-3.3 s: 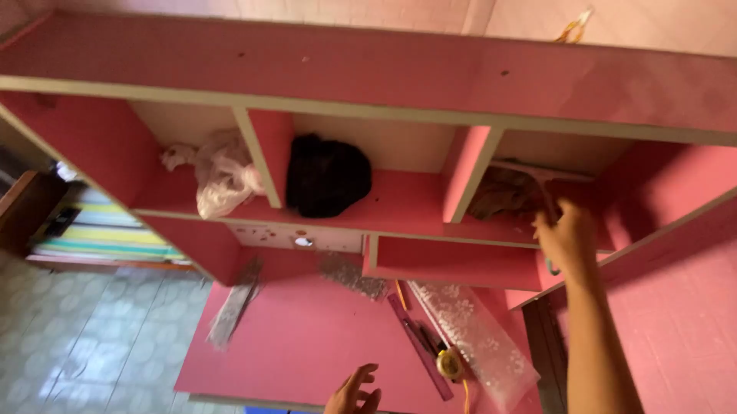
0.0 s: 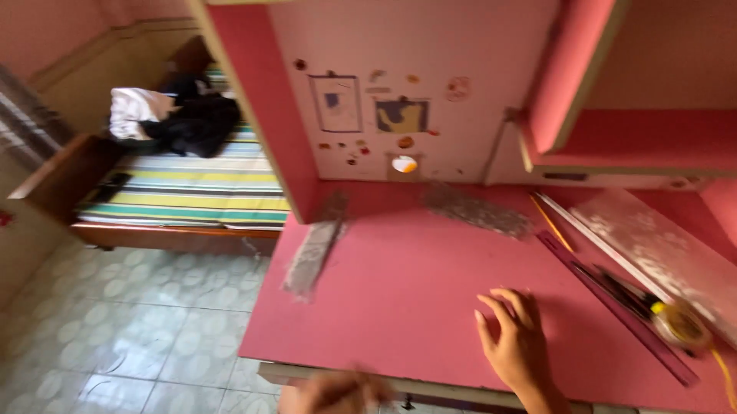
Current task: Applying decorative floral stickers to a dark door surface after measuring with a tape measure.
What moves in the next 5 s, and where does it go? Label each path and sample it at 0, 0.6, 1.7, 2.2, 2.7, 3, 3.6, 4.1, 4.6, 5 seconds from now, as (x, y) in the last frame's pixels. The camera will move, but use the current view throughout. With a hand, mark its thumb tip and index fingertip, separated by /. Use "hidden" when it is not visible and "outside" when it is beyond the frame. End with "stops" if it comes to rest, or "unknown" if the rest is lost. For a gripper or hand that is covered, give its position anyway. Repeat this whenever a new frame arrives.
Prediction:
stack of narrow floral film strips: (314, 247) (350, 237) (353, 265) (356, 255) (331, 213) (326, 219) (325, 229) (319, 235) stops
stack of wide floral film strips: (476, 212) (476, 212) (476, 212) (476, 212) (476, 212) (476, 212) (476, 212) (476, 212) (469, 221) (467, 228)
left hand: (369, 374)/(381, 398) (334, 276)/(334, 257) (351, 280)/(336, 258) (347, 268)/(344, 258) (321, 221)/(321, 207) (336, 222)/(334, 193) (336, 229)/(327, 225) (393, 271)/(386, 244) (390, 285)/(389, 258) (392, 283)/(390, 258)
right hand: (480, 313)/(482, 298) (482, 316)/(484, 301) (484, 320)/(485, 305) (483, 319)/(485, 302) (481, 319)/(482, 305) (480, 318)/(483, 304) (485, 318)/(485, 305) (471, 253)/(470, 241) (450, 226)/(484, 203) (449, 233)/(481, 208)

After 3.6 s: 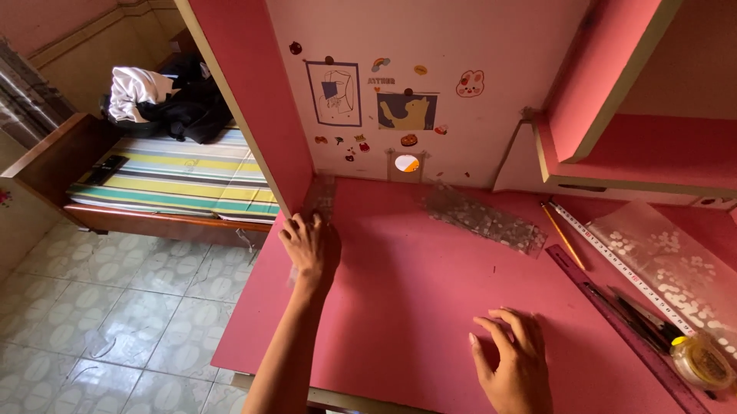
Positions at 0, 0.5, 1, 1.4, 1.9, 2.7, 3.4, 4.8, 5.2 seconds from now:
stack of wide floral film strips: (484, 220) (484, 220) (468, 226) (465, 235) (437, 267) (416, 257) (403, 253) (404, 254) (414, 256)
left hand: (326, 227)/(317, 222) (381, 278)/(376, 248) (377, 292)/(378, 263) (380, 290)/(379, 262) (423, 264)/(420, 241) (436, 257)/(433, 249) (419, 256)/(413, 246) (430, 259)/(423, 247) (430, 251)/(428, 243)
right hand: (476, 335)/(477, 321) (465, 264)/(466, 250) (447, 231)/(486, 207) (445, 239)/(482, 213) (441, 256)/(436, 257) (453, 246)/(453, 265) (477, 242)/(470, 258) (489, 248)/(505, 220) (454, 242)/(454, 254)

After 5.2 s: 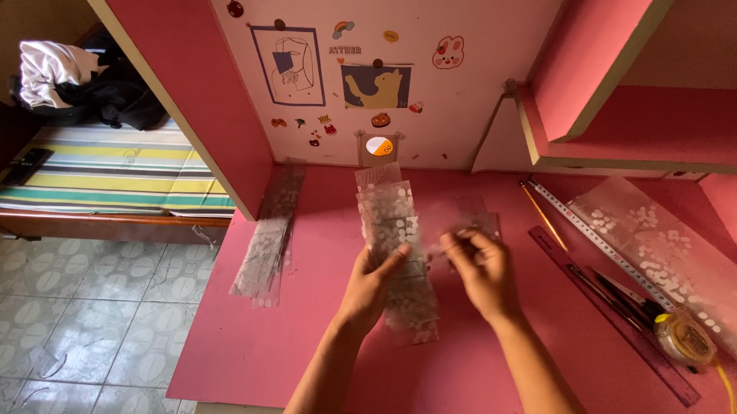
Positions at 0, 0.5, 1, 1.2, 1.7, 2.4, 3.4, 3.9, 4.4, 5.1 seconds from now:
stack of wide floral film strips: (397, 253) (387, 246) (374, 248) (372, 250) (339, 239) (348, 236) (348, 236) (348, 236) hidden hidden
single long floral film strip: (477, 230) (477, 230) (477, 230) (471, 253) (458, 263) (452, 244) (431, 235) (431, 235) hidden hidden
left hand: (415, 246)/(411, 236) (405, 240)/(403, 235) (378, 241)/(364, 212) (375, 241)/(356, 212) (342, 222)/(332, 198) (441, 256)/(441, 259) (437, 295)/(431, 272) unknown
right hand: (440, 235)/(440, 248) (465, 223)/(471, 234) (466, 243)/(490, 232) (455, 246)/(485, 235) (442, 257)/(470, 237) (476, 243)/(475, 244) (519, 244)/(519, 244) unknown

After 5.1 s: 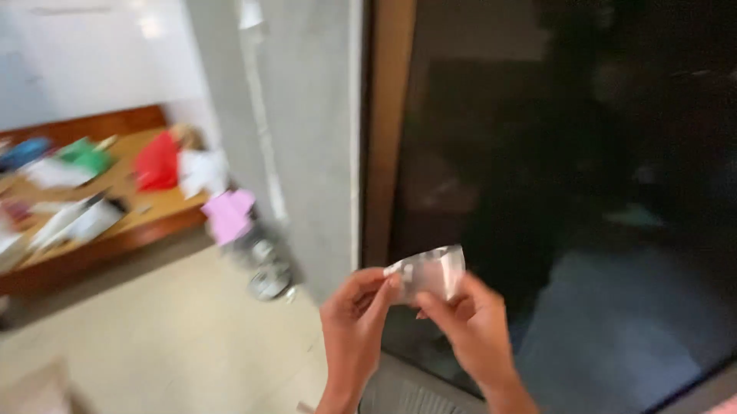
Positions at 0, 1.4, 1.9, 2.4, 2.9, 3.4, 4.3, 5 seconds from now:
small sparsely patterned floral sticker: (425, 275) (456, 102) (442, 74) outside outside outside outside outside
left hand: (393, 280)/(394, 277) (431, 95)/(439, 95) (420, 61)/(420, 64) outside outside (451, 2)/outside outside outside
right hand: (421, 296)/(425, 288) (494, 103)/(484, 96) (471, 70)/(468, 64) outside outside outside outside outside

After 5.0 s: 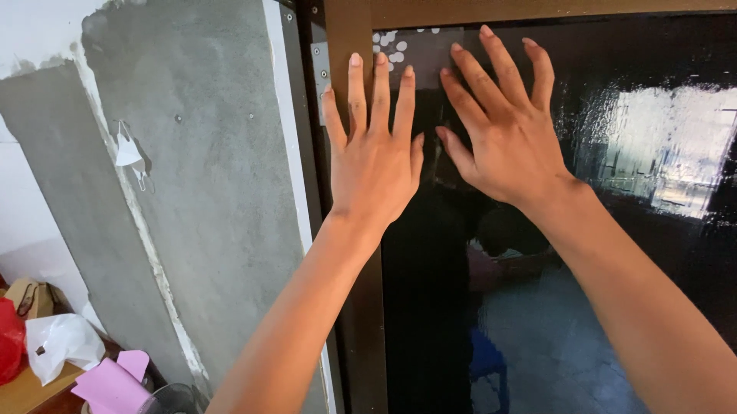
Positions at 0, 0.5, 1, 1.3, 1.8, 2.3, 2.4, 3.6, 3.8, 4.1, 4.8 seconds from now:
left hand: (424, 132)/(410, 69) (426, 131)/(412, 68) (429, 140)/(422, 73) (430, 148)/(417, 93) outside unknown
right hand: (437, 122)/(445, 74) (441, 123)/(448, 72) (468, 143)/(469, 103) (501, 194)/(498, 170) outside outside outside unknown

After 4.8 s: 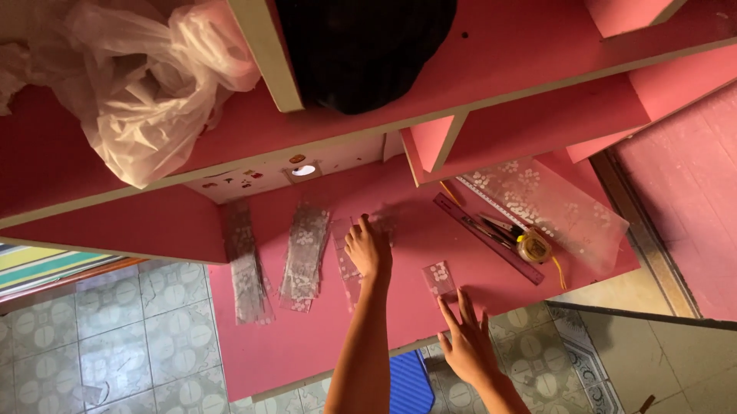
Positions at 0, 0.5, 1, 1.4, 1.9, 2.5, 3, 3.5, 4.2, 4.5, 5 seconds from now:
small densely patterned floral sticker: (382, 225) (371, 237) (401, 287) (576, 324) outside hidden hidden hidden hidden hidden hidden
left hand: (386, 233)/(366, 218) (378, 246)/(370, 251) (405, 291)/(406, 278) (460, 316)/(456, 308) (430, 295)/(407, 250) unknown
right hand: (439, 335)/(439, 294) (437, 327)/(442, 287) (443, 306)/(440, 292) (585, 344)/(570, 337) outside unknown

